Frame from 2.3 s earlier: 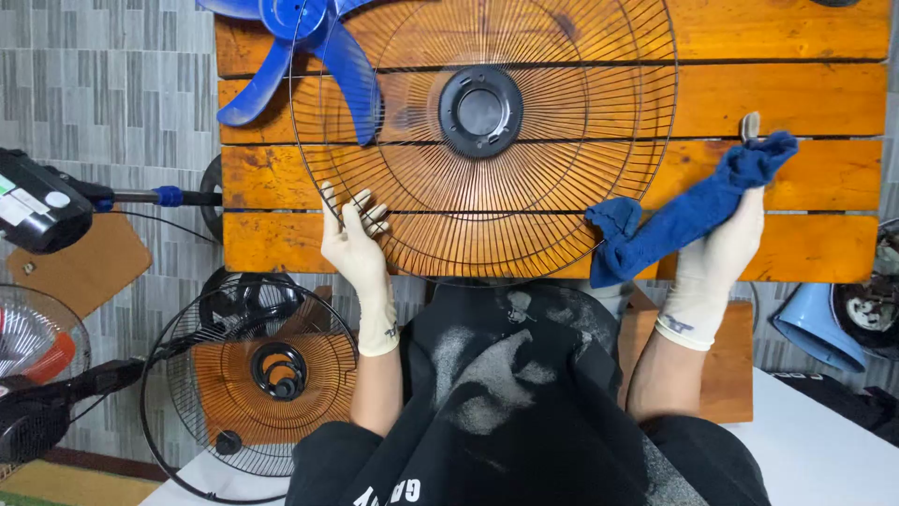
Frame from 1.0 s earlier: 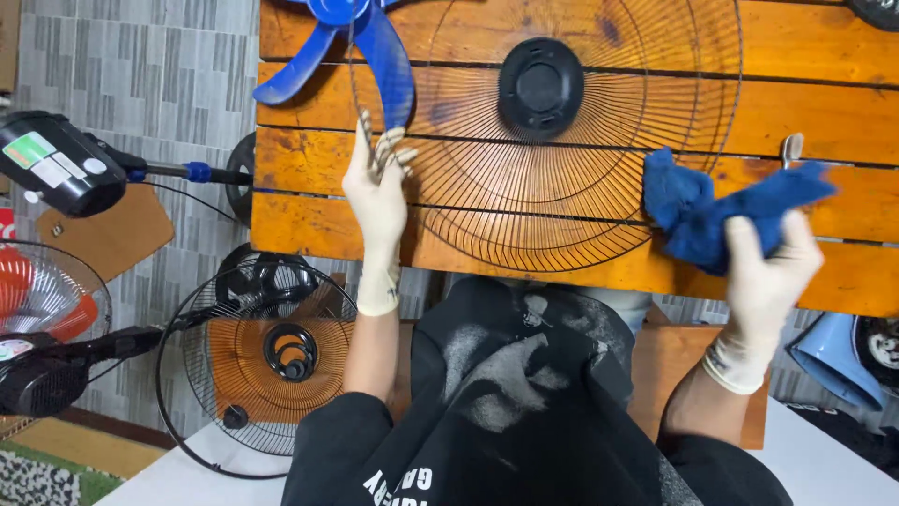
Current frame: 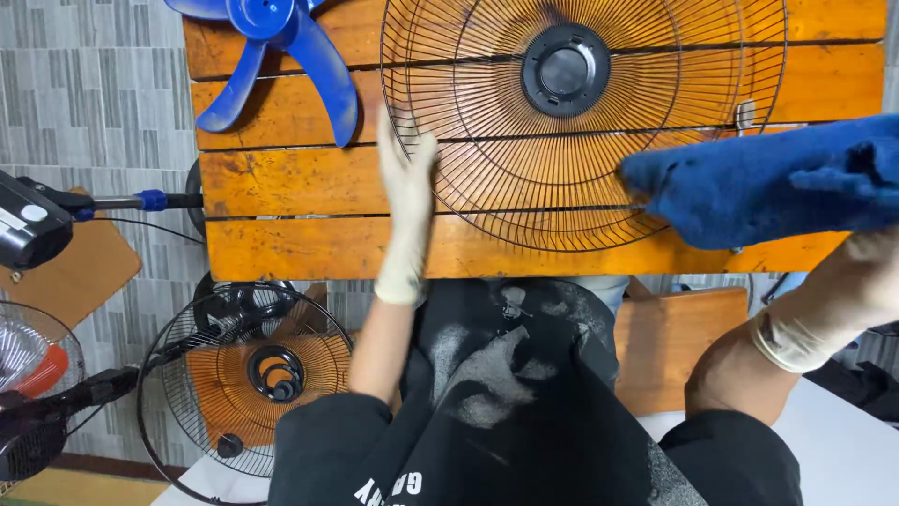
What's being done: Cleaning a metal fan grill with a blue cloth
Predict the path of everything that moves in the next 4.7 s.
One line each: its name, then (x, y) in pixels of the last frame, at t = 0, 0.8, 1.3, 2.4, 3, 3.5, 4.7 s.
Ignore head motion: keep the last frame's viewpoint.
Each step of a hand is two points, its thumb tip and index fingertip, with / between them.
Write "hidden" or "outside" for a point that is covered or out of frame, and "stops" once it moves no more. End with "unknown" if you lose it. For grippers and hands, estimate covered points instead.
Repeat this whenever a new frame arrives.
black wire fan grill: (566, 70) (579, 56) (582, 59) (589, 67) stops
blue cloth: (766, 186) (633, 150) (629, 158) (638, 149) (638, 162) (638, 156) (639, 142)
left hand: (433, 135)/(384, 106) (471, 184)/(432, 138) stops
right hand: outside/(842, 185) (543, 187)/(534, 181) (556, 216)/(543, 208) (584, 187)/(585, 169) (571, 215)/(560, 206) (562, 203)/(550, 186) (594, 195)/(585, 173)

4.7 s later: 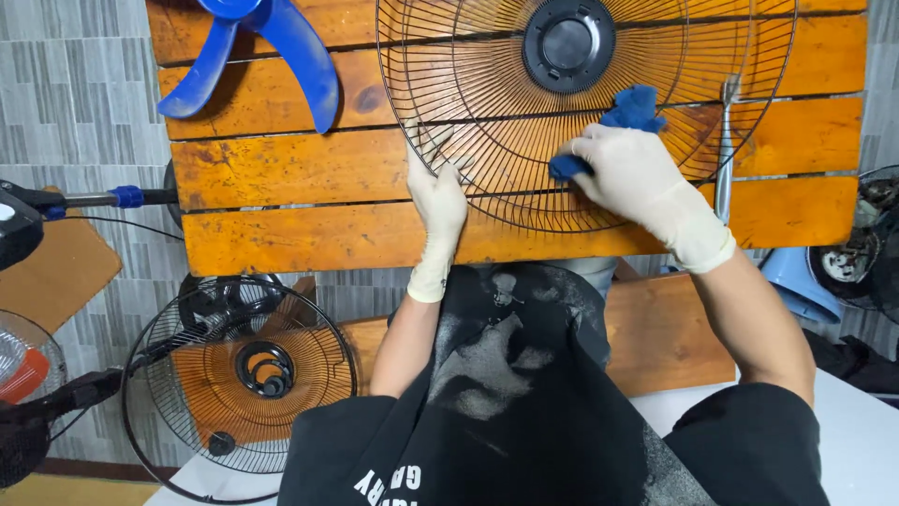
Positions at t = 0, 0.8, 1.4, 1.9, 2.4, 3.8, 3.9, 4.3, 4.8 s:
blue cloth: (621, 124) (614, 147) (612, 145) (583, 164) (583, 164) (594, 133) (593, 144) (587, 157) (592, 162)
gray toothbrush: (725, 155) (725, 155) (725, 155) (725, 155) (801, 85) (783, 71) stops
left hand: (453, 172)/(413, 119) (479, 166)/(413, 133) (478, 191)/(419, 155) (474, 190)/(422, 152) (471, 195)/(420, 156) (465, 203)/(420, 158) stops
right hand: (576, 178)/(567, 155) (542, 184)/(535, 166) (629, 108)/(617, 82) (769, 155)/(771, 136) (793, 97)/(799, 100) (532, 184)/(533, 171) (517, 203)/(516, 193) (532, 215)/(525, 204) (538, 224)/(528, 218)

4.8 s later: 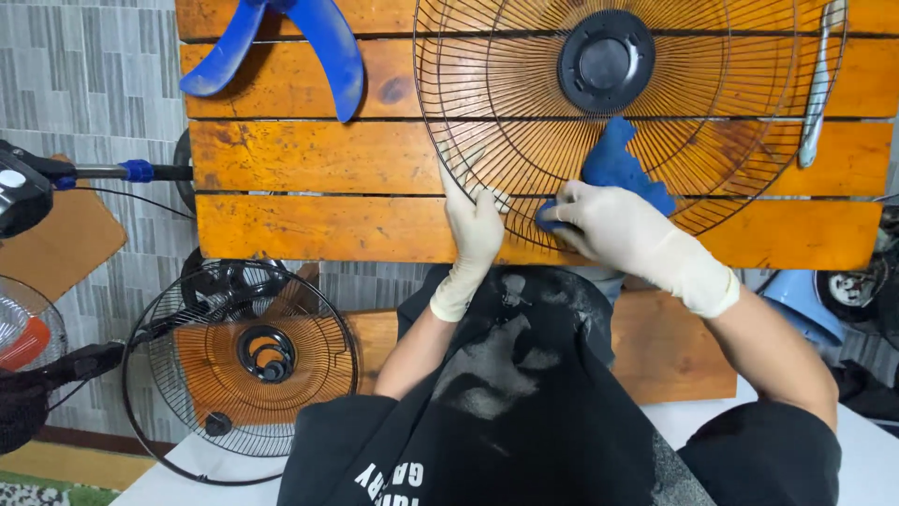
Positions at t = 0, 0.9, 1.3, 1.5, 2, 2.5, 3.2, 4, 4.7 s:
blue cloth: (615, 169) (618, 172) (628, 153) (627, 173) (632, 163) (622, 152) (634, 148) (640, 172) (643, 154)
right hand: (557, 228)/(546, 221) (553, 224)/(554, 224) (575, 190)/(581, 190) (563, 225)/(566, 217) (560, 202)/(568, 199) (578, 195)/(582, 191) (591, 196)/(590, 189) (581, 226)/(585, 220) (594, 204)/(600, 197)

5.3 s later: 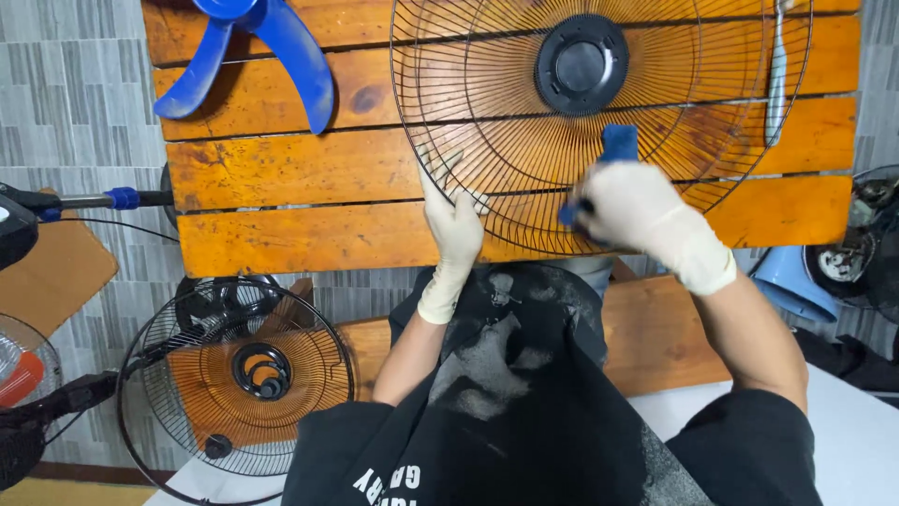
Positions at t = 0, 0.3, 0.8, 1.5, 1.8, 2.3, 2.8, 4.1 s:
blue cloth: (615, 152) (609, 161) (604, 159) (601, 151) (593, 159) (591, 134) stops
left hand: (462, 200)/(420, 152) (457, 185)/(417, 135) (486, 200)/(432, 158) (448, 190)/(405, 138) (448, 195)/(406, 144) (452, 200)/(404, 147) stops
right hand: (576, 210)/(582, 206) (569, 219)/(566, 208) (513, 214)/(513, 172) (508, 210)/(504, 201) (519, 228)/(513, 222) (550, 185)/(545, 173) (536, 193)/(537, 185) (550, 206)/(547, 193)

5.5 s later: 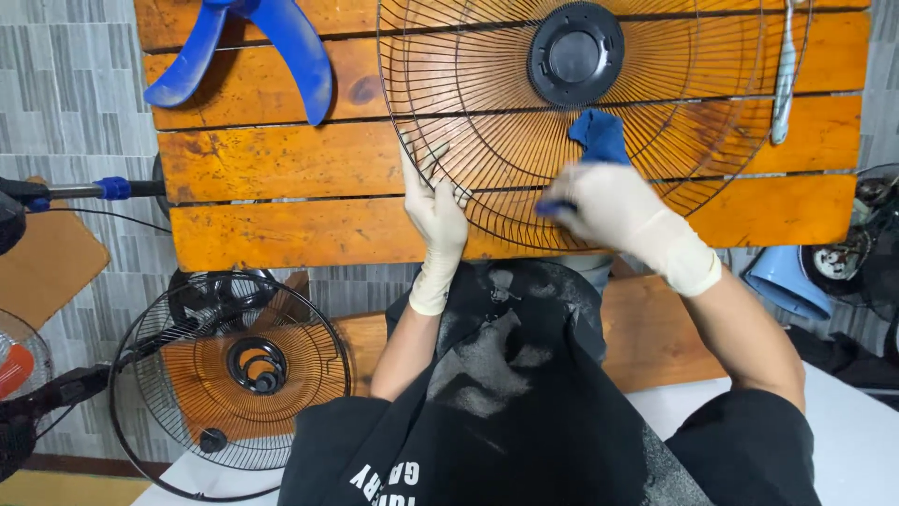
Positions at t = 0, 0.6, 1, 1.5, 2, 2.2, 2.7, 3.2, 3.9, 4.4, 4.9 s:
blue cloth: (598, 145) (599, 153) (596, 137) (602, 151) (598, 133) (603, 153) (589, 126) (586, 144) (582, 136) (581, 136) (586, 154)
right hand: (551, 209)/(545, 205) (565, 226)/(557, 223) (562, 195)/(563, 189) (562, 226)/(552, 222) (560, 189)/(559, 182) (554, 219)/(549, 213) (567, 175)/(563, 166) (546, 208)/(537, 199) (549, 199)/(541, 191) (540, 193)/(541, 183) (532, 223)/(527, 216)

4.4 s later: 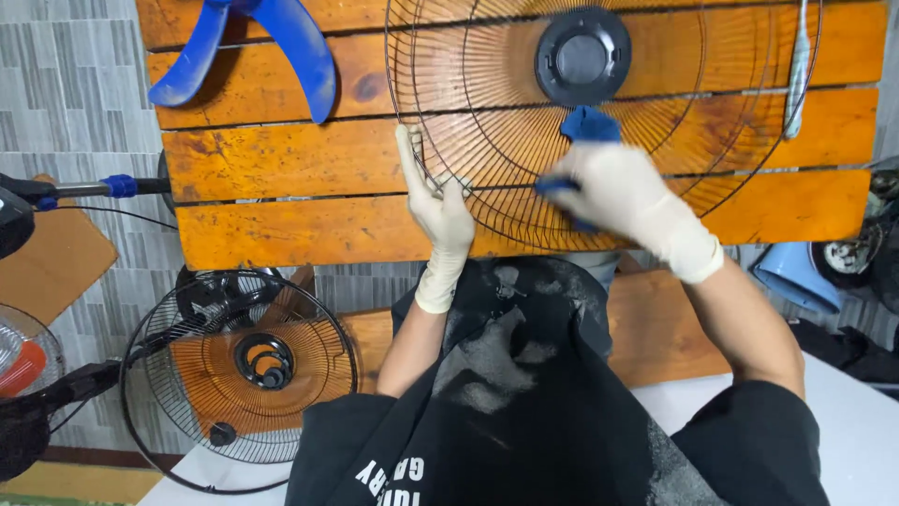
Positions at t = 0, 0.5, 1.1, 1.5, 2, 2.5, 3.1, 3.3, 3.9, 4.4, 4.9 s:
blue cloth: (589, 132) (594, 150) (595, 152) (594, 131) (595, 155) (594, 136) (598, 145) (592, 139) (590, 142) (597, 160) (591, 138)
left hand: (450, 188)/(397, 130) (447, 188)/(397, 128) (447, 185)/(398, 129) (448, 190)/(400, 132) (443, 185)/(398, 131) (448, 185)/(397, 132) (497, 189)/(422, 153) (485, 210)/(428, 165) stops
right hand: (547, 190)/(547, 180) (539, 221)/(533, 214) (547, 221)/(538, 212) (560, 185)/(560, 173) (559, 229)/(549, 226) (559, 206)/(557, 197) (567, 213)/(554, 197) (562, 189)/(556, 178) (574, 195)/(569, 186) (552, 230)/(547, 229) (575, 194)/(568, 185)

